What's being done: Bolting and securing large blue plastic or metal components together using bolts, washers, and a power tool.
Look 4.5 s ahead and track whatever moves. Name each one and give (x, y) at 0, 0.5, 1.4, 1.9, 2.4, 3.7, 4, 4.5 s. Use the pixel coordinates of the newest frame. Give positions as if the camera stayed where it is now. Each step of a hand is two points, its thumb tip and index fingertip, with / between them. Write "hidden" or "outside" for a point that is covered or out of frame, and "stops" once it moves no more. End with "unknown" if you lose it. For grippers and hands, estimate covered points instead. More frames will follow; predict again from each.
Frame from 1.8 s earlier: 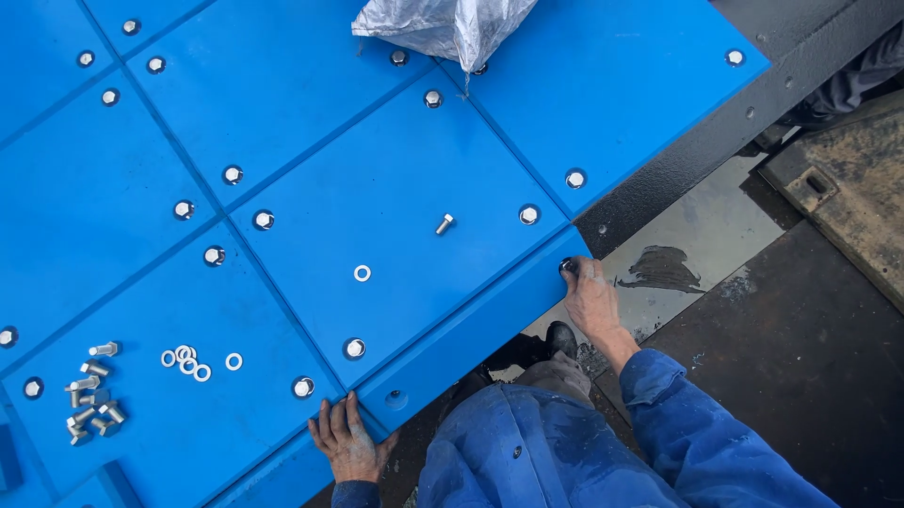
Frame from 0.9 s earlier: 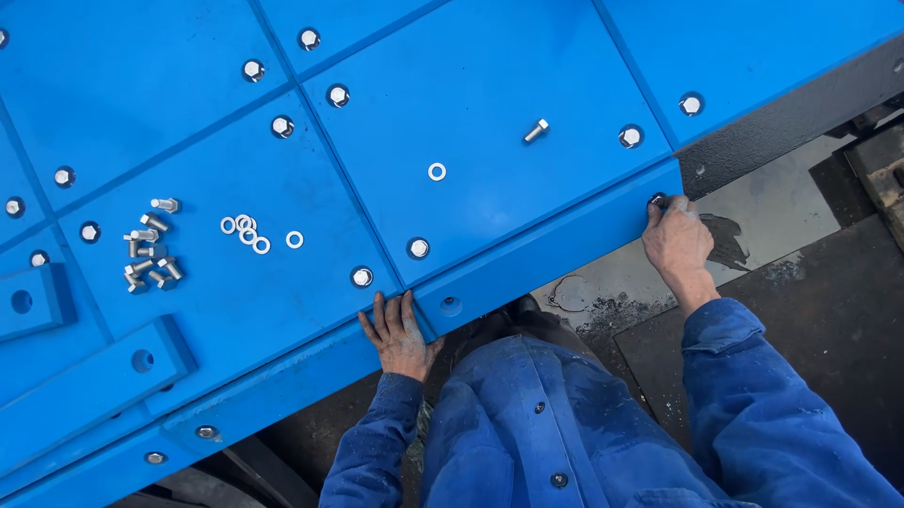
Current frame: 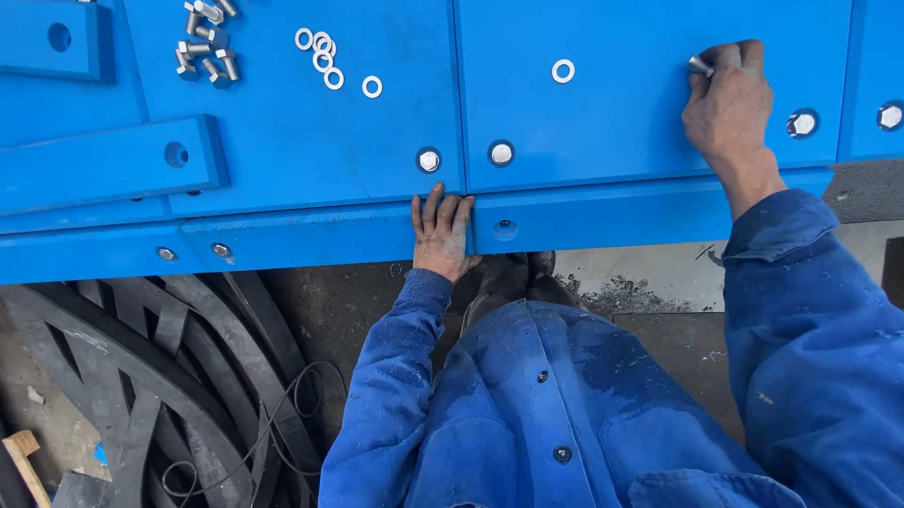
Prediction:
silver hex bolt: (701, 66) (572, 80) (515, 237) (503, 241) (493, 241) (500, 234) (497, 230) (499, 225)
flat metal washer: (562, 71) (555, 73) (517, 177) (498, 231) hidden hidden hidden hidden
right hand: (700, 81)/(702, 65) (556, 85)/(566, 60) (499, 231)/(518, 227) (498, 249)/(510, 236) (483, 246)/(496, 227) (497, 246)/(507, 229) (494, 250)/(501, 233) (495, 236)/(505, 226)

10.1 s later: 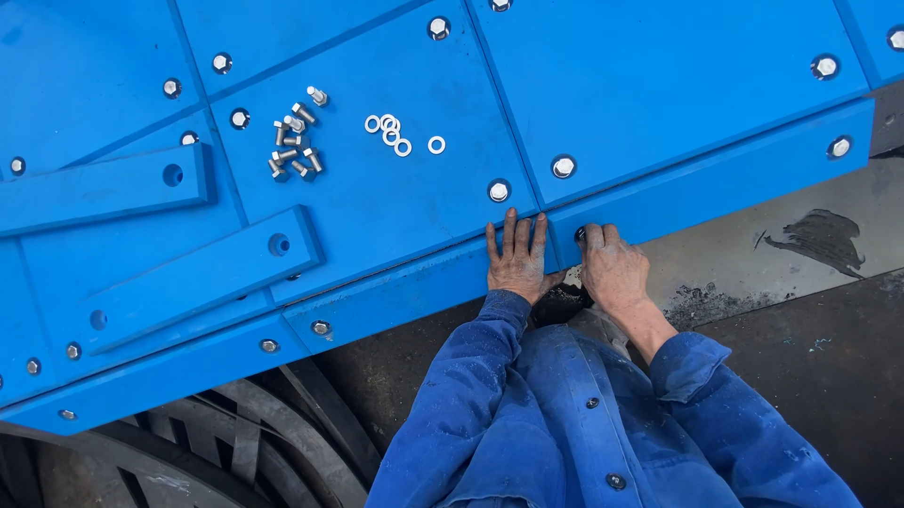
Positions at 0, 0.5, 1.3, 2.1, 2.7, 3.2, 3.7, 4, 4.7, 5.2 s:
left hand: (565, 278)/(543, 216) (566, 282)/(544, 218) (566, 280)/(545, 220) (410, 334)/(344, 304) (334, 352)/(280, 310) (331, 346)/(272, 314) (334, 343)/(276, 308) (335, 344)/(276, 308) stops
right hand: (579, 245)/(593, 234) (580, 245)/(593, 234) (577, 246)/(594, 238) (580, 245)/(600, 238) (587, 244)/(615, 240) (582, 241)/(607, 236) (579, 241)/(597, 231) (579, 239)/(593, 227) (584, 237)/(595, 230) (604, 256)/(618, 237)

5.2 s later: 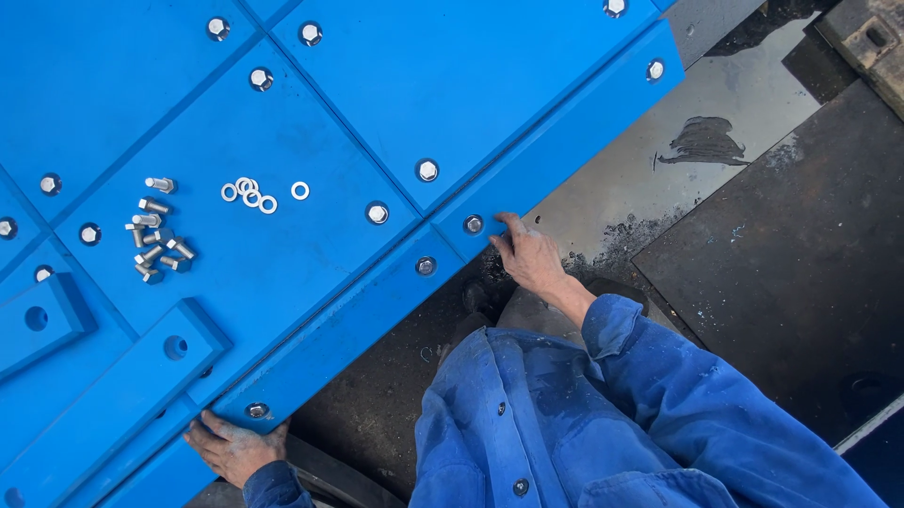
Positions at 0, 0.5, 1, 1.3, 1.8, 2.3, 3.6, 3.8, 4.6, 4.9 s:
blue strip with two holes: (105, 415) (105, 415) (105, 415) (105, 415) (105, 415) (103, 407) (203, 327) stops
flat metal washer: (299, 190) (299, 190) (299, 190) (299, 190) (299, 190) (299, 190) (272, 191) (296, 201) (355, 255) (415, 257)
flat metal washer: (267, 203) (267, 203) (267, 203) (267, 203) (267, 203) (267, 203) (277, 193) (300, 203) (362, 262) hidden
silver hex bolt: hidden hidden hidden (181, 248) (181, 248) (181, 248) (181, 248) (181, 248) (276, 243) (400, 247)
silver hex bolt: hidden hidden hidden (171, 262) (171, 262) (171, 262) (171, 262) (171, 262) (265, 257) (399, 236)
left hand: (289, 419)/(199, 414) (448, 305)/(389, 279) (513, 247)/(481, 231) (501, 260)/(470, 254) (326, 287)/(293, 298) (227, 314)/(196, 334) (248, 194)/(258, 193) (230, 219)/(232, 211) (281, 246)/(268, 228) (358, 287)/(319, 237)
right hand: (494, 239)/(499, 217) (607, 270)/(618, 262) (648, 247)/(657, 237) (657, 218)/(663, 212) (630, 218)/(635, 213) (509, 218)/(519, 216) (261, 199)/(258, 186) (285, 205)/(287, 201) (336, 203)/(321, 245) (386, 206)/(381, 232)

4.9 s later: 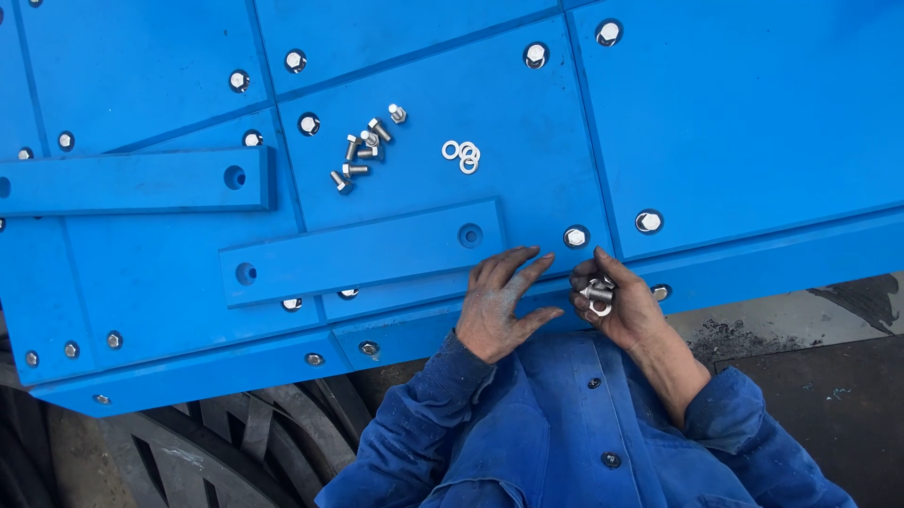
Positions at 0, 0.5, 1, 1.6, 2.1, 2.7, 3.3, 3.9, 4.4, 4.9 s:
blue strip with two holes: (362, 253) (384, 252) (754, 347) outside outside outside outside outside outside outside
flat metal washer: (600, 306) (693, 398) (866, 480) outside outside outside hidden hidden outside outside
silver hex bolt: (597, 294) (700, 385) (889, 470) outside outside outside outside outside outside hidden
silver hex bolt: (603, 284) (703, 376) (893, 464) outside outside outside outside outside outside outside
left hand: (562, 321)/(551, 258) (438, 288)/(429, 210) (853, 428)/(826, 317) outside outside outside outside outside outside outside
right hand: (606, 249)/(586, 270) (711, 345)/(698, 364) outside/(893, 450) outside outside outside outside outside outside outside

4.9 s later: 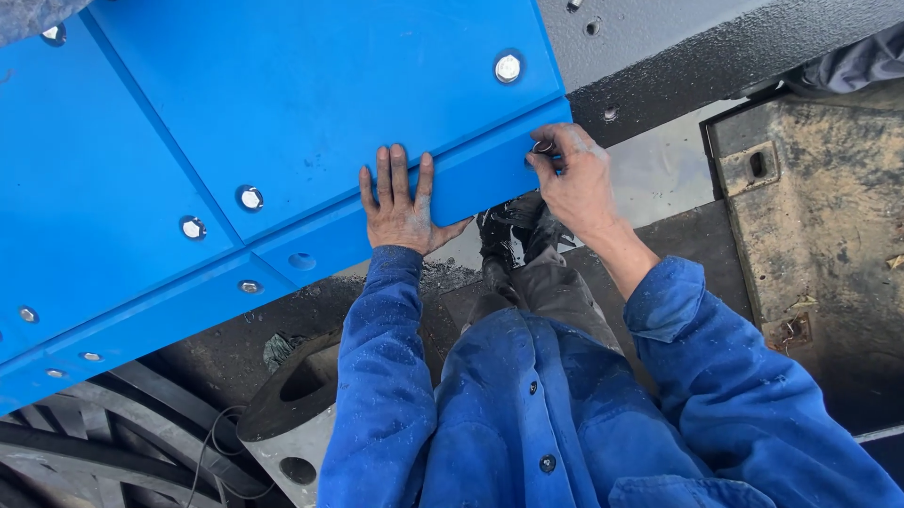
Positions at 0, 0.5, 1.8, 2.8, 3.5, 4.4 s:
flat metal washer: (541, 145) (529, 162) (531, 161) (528, 159) hidden (532, 155)
flat metal washer: (593, 109) (573, 180) hidden hidden (476, 186) (286, 269)
left hand: (470, 221)/(427, 157) (473, 221)/(428, 158) (472, 222)/(428, 159) (471, 221)/(429, 158) (470, 226)/(428, 159) (431, 203)/(392, 163)
right hand: (531, 156)/(537, 135) (547, 169)/(550, 163) (523, 172)/(531, 159) (522, 168)/(526, 159) (466, 187)/(470, 173) (301, 278)/(283, 277)

